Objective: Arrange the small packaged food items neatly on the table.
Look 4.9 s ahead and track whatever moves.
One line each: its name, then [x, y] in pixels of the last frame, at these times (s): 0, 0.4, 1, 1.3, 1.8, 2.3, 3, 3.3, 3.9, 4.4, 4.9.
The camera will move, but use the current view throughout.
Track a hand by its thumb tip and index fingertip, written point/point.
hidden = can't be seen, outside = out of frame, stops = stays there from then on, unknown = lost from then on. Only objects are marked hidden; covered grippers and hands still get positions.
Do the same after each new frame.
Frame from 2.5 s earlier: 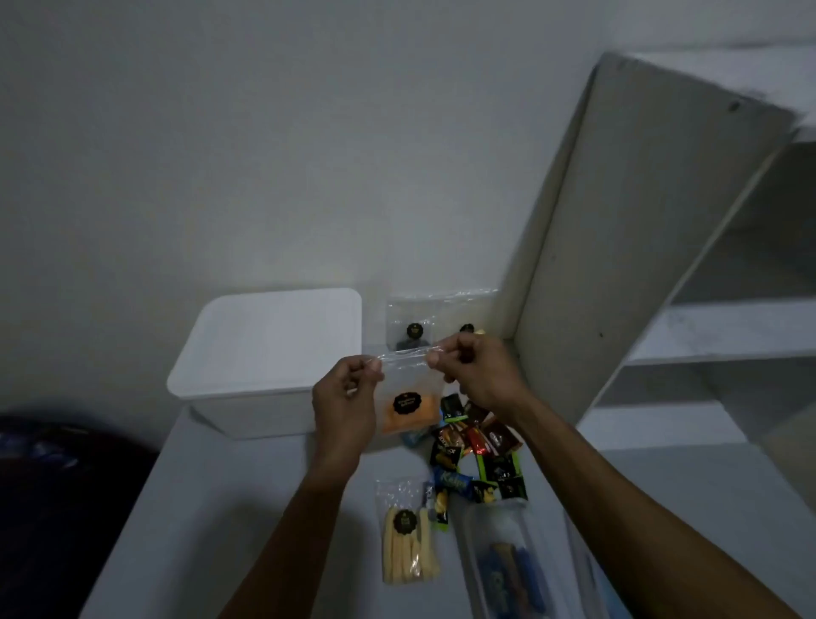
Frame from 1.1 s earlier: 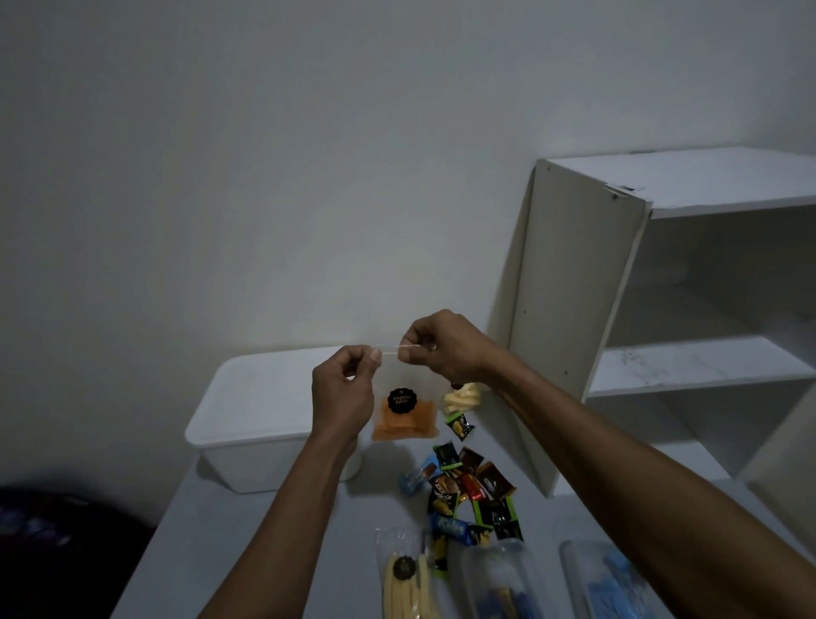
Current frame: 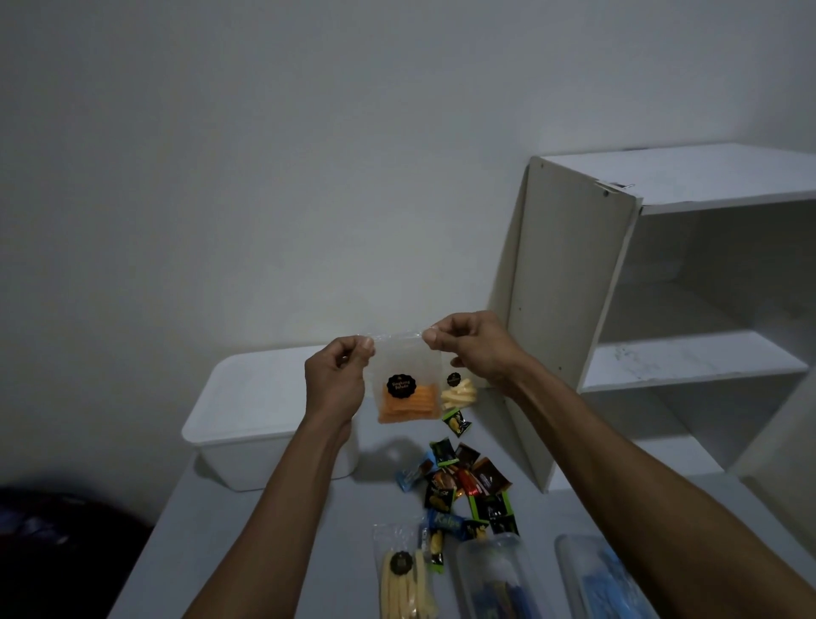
clear bag of orange snacks: [405, 384] [409, 396] [390, 400] [385, 412] [385, 407] [412, 412] [419, 397] [411, 385] [410, 395] [406, 403] [406, 403]
left hand: [368, 339]/[372, 342] [390, 347]/[392, 355] [369, 351]/[378, 367] [375, 369]/[384, 380] [373, 372]/[381, 380] [386, 373]/[391, 371] [400, 375]/[399, 373] [393, 369]/[393, 367] [393, 375]/[387, 379] [389, 433]/[387, 434] [389, 539]/[366, 541]
right hand: [425, 333]/[429, 340] [403, 341]/[411, 356] [394, 365]/[401, 380] [389, 368]/[396, 383] [397, 382]/[400, 400] [430, 378]/[430, 388] [442, 377]/[443, 381] [429, 371]/[429, 372] [428, 376]/[432, 373] [432, 444]/[429, 441] [424, 532]/[424, 510]

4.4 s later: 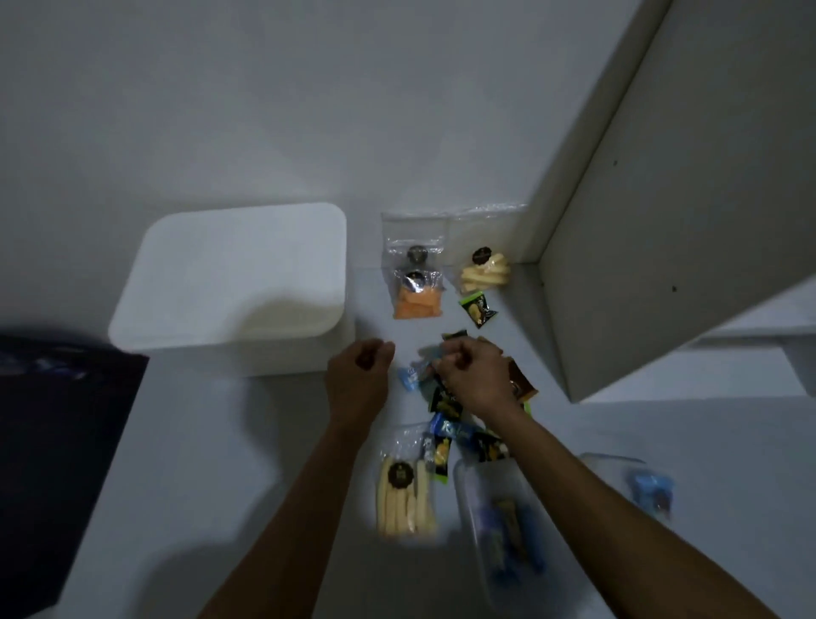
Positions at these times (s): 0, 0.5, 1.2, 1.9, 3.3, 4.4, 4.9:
clear bag of long yellow sticks: [403, 485] [404, 483] [385, 419] [388, 340] [386, 342] [384, 362] [387, 373]
left hand: [389, 346]/[387, 345] [387, 453]/[363, 444] [350, 377]/[352, 379] [343, 259]/[350, 268] [321, 260]/[325, 265] [333, 268]/[338, 279] [358, 267]/[344, 271]
right hand: [447, 360]/[443, 354] [429, 451]/[430, 423] [400, 373]/[403, 378] [366, 265]/[378, 264] [395, 268]/[403, 267] [394, 274]/[407, 303] [408, 291]/[427, 316]

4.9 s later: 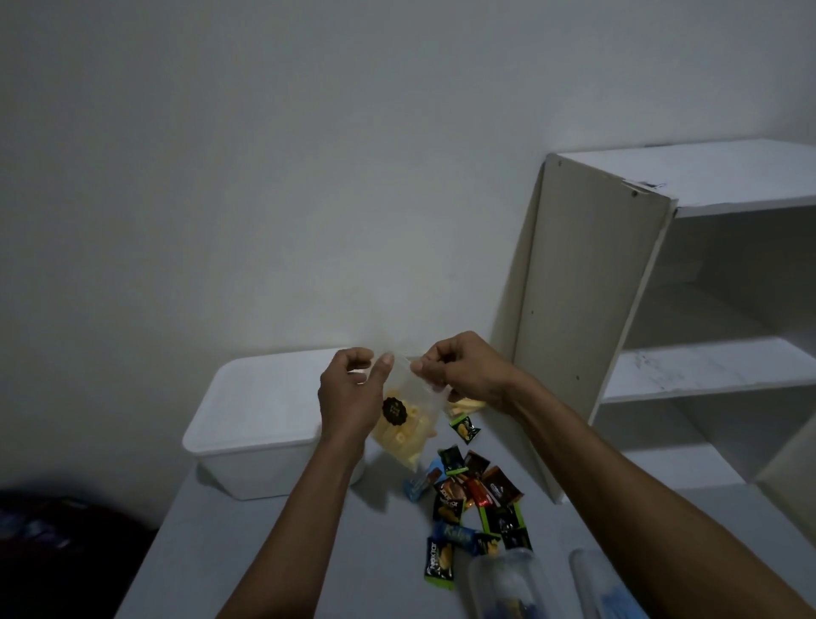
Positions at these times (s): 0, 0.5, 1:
left hand: [388, 352]/[379, 357] [402, 367]/[409, 389] [392, 375]/[386, 368]
right hand: [413, 362]/[424, 378] [417, 373]/[416, 386] [439, 391]/[438, 403]

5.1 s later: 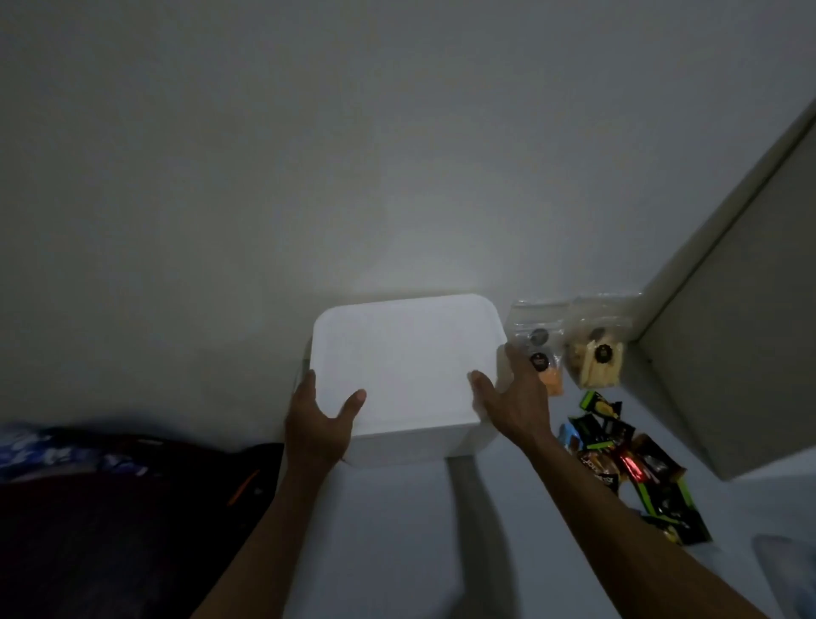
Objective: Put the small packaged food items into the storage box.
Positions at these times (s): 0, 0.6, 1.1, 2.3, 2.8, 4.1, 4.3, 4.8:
white storage box lid: [408, 362] [406, 350] [398, 445] [430, 586] [449, 523] stops
left hand: [365, 397]/[316, 381] [368, 379]/[301, 351] [343, 550]/[263, 482] outside outside [570, 340]/[538, 336] [551, 338]/[530, 341] [545, 338]/[526, 337]
right hand: [475, 372]/[511, 347] [475, 360]/[507, 337] [494, 505]/[534, 456] outside/[527, 610] outside/[533, 597] [653, 331]/[654, 320] [630, 331]/[638, 324] [617, 339]/[633, 327]

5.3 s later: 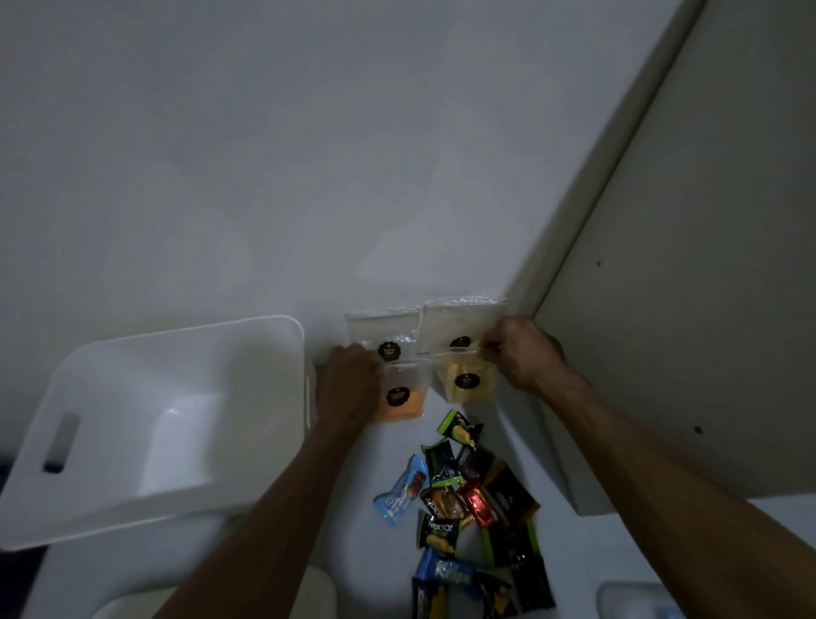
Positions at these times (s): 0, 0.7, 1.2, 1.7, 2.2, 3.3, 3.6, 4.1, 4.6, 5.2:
clear bag of orange snacks: [399, 392] [172, 363] [169, 381] [252, 373] [259, 388] [260, 381] stops
clear bag of long yellow sticks: [468, 375] [280, 378] [173, 395] [263, 396] [271, 392] [279, 392] stops
clear bag of dark snacks: [388, 345] [388, 345] [388, 345] [388, 345] [388, 345] [388, 345] [388, 345] [388, 345] [391, 364] [393, 361]
clear bag of short yellow sticks: [460, 336] [460, 336] [460, 336] [460, 336] [460, 336] [460, 336] [460, 336] [460, 336] [448, 361] [460, 356]
left hand: [371, 365]/[378, 370] [74, 308]/[88, 311] [100, 342]/[99, 349] [216, 354]/[224, 357] [230, 347]/[234, 348] [279, 363]/[274, 346] [373, 339]/[343, 329] [378, 338]/[351, 332] [371, 340]/[362, 338] [372, 320]/[368, 324]
right hand: [479, 348]/[480, 351] [277, 285]/[278, 283] [175, 356]/[176, 348] [260, 377]/[269, 369] [282, 349]/[288, 340] [417, 382]/[432, 347] [499, 340]/[517, 307] [487, 333]/[502, 317] [476, 337]/[484, 327] [490, 309]/[490, 307]

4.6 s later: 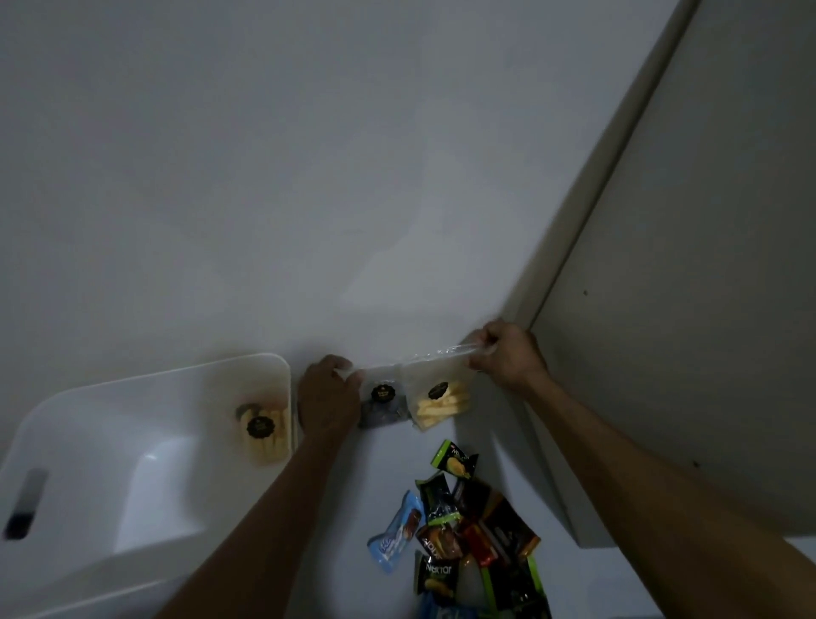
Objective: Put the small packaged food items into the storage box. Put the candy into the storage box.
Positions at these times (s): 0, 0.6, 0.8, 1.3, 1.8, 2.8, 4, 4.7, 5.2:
clear bag of dark snacks: [381, 396] [384, 394] [370, 367] [78, 416] [142, 469] [233, 447] hidden hidden hidden
clear bag of short yellow sticks: [440, 391] [453, 388] [448, 379] outside [110, 518] [226, 489] [220, 616] hidden hidden
left hand: [360, 373]/[351, 372] [361, 355]/[357, 360] [322, 316]/[310, 316] outside [107, 409]/[95, 409] [208, 414]/[205, 406] outside/[504, 605] outside outside
right hand: [468, 366]/[475, 356] [481, 340]/[481, 338] [479, 307]/[480, 302] [20, 354]/[52, 323] [141, 456]/[157, 434] [252, 440]/[262, 417] outside outside outside

